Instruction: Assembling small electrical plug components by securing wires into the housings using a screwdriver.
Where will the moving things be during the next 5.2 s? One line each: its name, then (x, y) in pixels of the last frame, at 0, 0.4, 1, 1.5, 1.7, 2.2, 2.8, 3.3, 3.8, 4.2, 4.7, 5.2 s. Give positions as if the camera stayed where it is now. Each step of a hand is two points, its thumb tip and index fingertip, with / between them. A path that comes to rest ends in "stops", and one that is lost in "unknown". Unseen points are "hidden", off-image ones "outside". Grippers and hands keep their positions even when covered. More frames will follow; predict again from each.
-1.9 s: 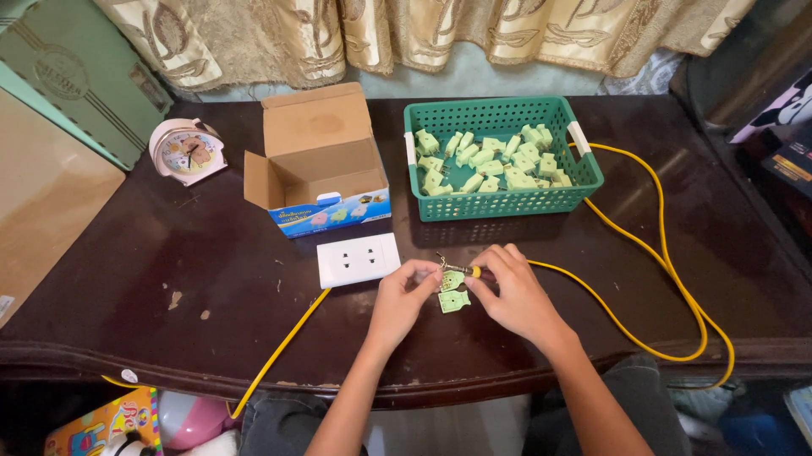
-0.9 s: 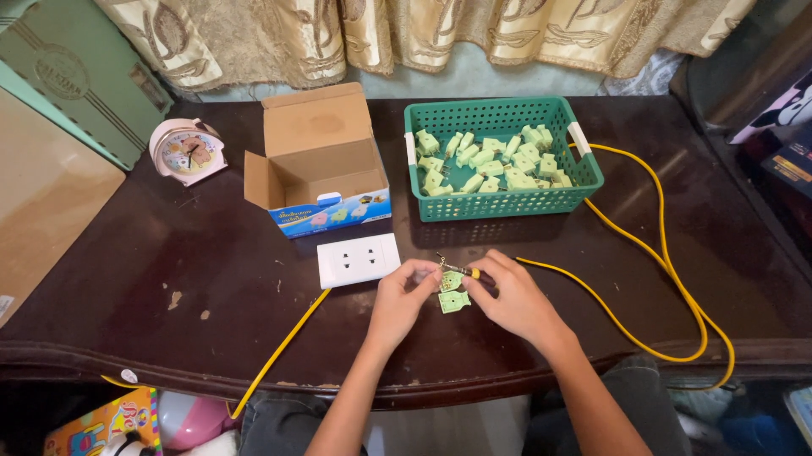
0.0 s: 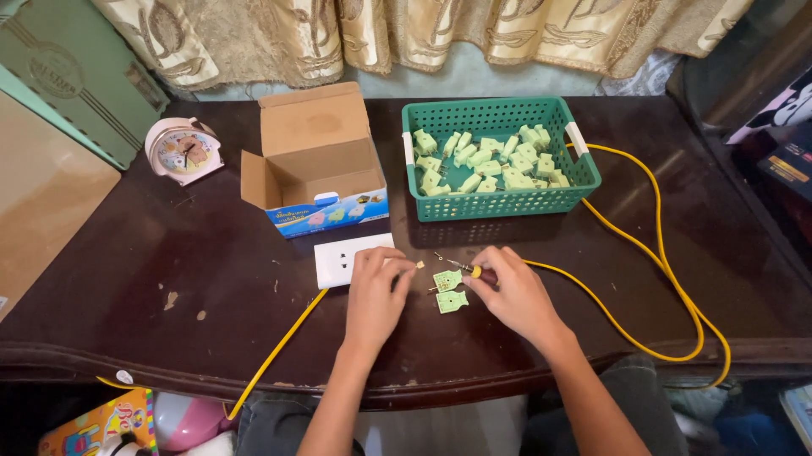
brass plug pin: (417, 265) (423, 282) hidden hidden hidden hidden hidden hidden hidden hidden hidden hidden
brass plug pin: (436, 288) (436, 288) (438, 286) (435, 283) (442, 267) (429, 260) (432, 259) stops
left hand: (410, 272)/(413, 270) (417, 284)/(415, 283) (431, 292)/(425, 289) (430, 286)/(425, 286) (432, 276)/(429, 278) (429, 268)/(426, 258) (433, 272)/(431, 260) (432, 274)/(431, 260) (435, 274)/(433, 262) stops
right hand: (471, 287)/(477, 274) (470, 286)/(477, 273) (469, 286)/(478, 273) (470, 286)/(477, 273) (470, 286)/(478, 272) (460, 285)/(462, 279) (461, 280)/(461, 277) (462, 284)/(465, 282) (461, 288)/(468, 273) (461, 282)/(462, 265) (465, 283)/(466, 273) (468, 290)/(472, 273)

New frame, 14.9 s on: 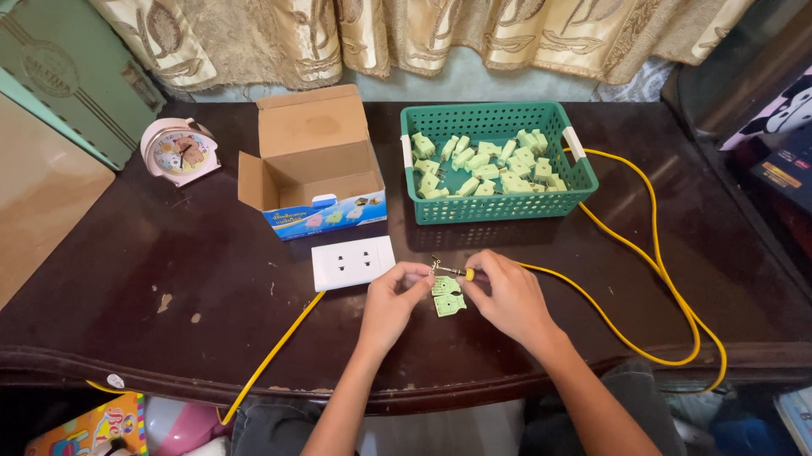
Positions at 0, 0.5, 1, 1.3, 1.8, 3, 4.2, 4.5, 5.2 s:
yellow and maroon screwdriver: (469, 274) (468, 276) (467, 270) (466, 271) (492, 255) (528, 245) stops
yellow electrical cable: (657, 263) (657, 263) (657, 263) (657, 263) (657, 263) (658, 265) (629, 249) stops
left hand: (433, 282)/(432, 273) (432, 280)/(431, 273) (432, 280)/(430, 273) (431, 280)/(430, 273) (427, 278)/(425, 270) (424, 278)/(421, 265) (423, 273)/(418, 248) (422, 271)/(418, 249) (411, 291)/(403, 283)
right hand: (468, 288)/(472, 275) (460, 290)/(467, 271) (463, 279)/(466, 273) (462, 282)/(466, 272) (489, 266)/(494, 254) (515, 271)/(523, 264) (463, 271)/(462, 268) (467, 267)/(466, 264) (474, 265)/(473, 263)

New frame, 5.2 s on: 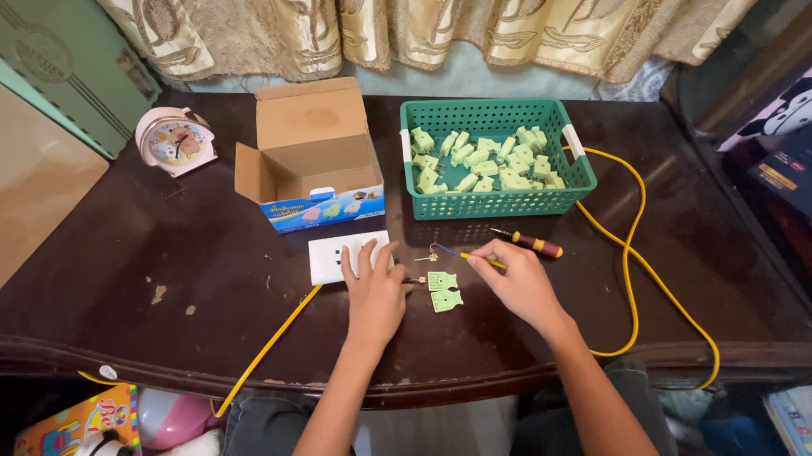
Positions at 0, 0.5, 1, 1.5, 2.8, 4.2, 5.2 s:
brass plug pin: (417, 280) (409, 248) (415, 264) (415, 266) (431, 278) hidden hidden
brass plug pin: (428, 257) (429, 253) (417, 274) (416, 280) (428, 288) hidden hidden
light green plug housing cover: (447, 300) (447, 300) (447, 300) (447, 300) (447, 300) (449, 305) (449, 276)
left hand: (409, 286)/(401, 278) (401, 259)/(397, 262) (404, 267)/(408, 249) (405, 268)/(412, 252) (421, 277)/(422, 283) (445, 322)/(436, 308) (447, 289)/(450, 275)
right hand: (473, 261)/(472, 259) (476, 258)/(472, 256) (467, 271)/(462, 271) (462, 276)/(460, 279) (475, 284)/(480, 286) stops

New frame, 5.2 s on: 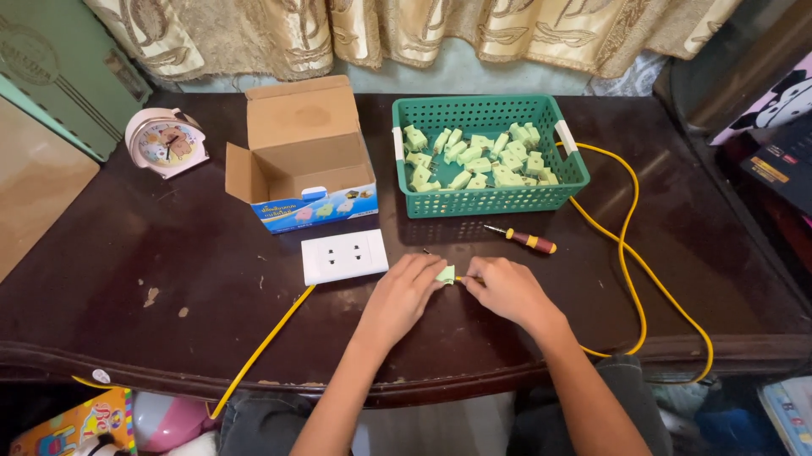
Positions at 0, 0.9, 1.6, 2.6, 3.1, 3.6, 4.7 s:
light green plug housing base: (444, 280) (444, 279) (455, 250) (438, 254) (432, 253) (437, 237) (402, 250)
light green plug housing cover: (444, 272) (444, 274) (453, 245) (437, 251) (430, 249) (433, 235) (397, 249)
left hand: (442, 286)/(445, 272) (438, 281)/(441, 272) (446, 279)/(428, 257) (437, 264)/(432, 266) (433, 257)/(417, 259) (448, 272)/(434, 240) (404, 260)/(398, 260)
right hand: (467, 281)/(475, 283) (454, 285)/(452, 267) (460, 260)/(464, 252) (443, 266)/(439, 260) (440, 263)/(432, 260) (442, 258)/(434, 235) (422, 254)/(427, 249)

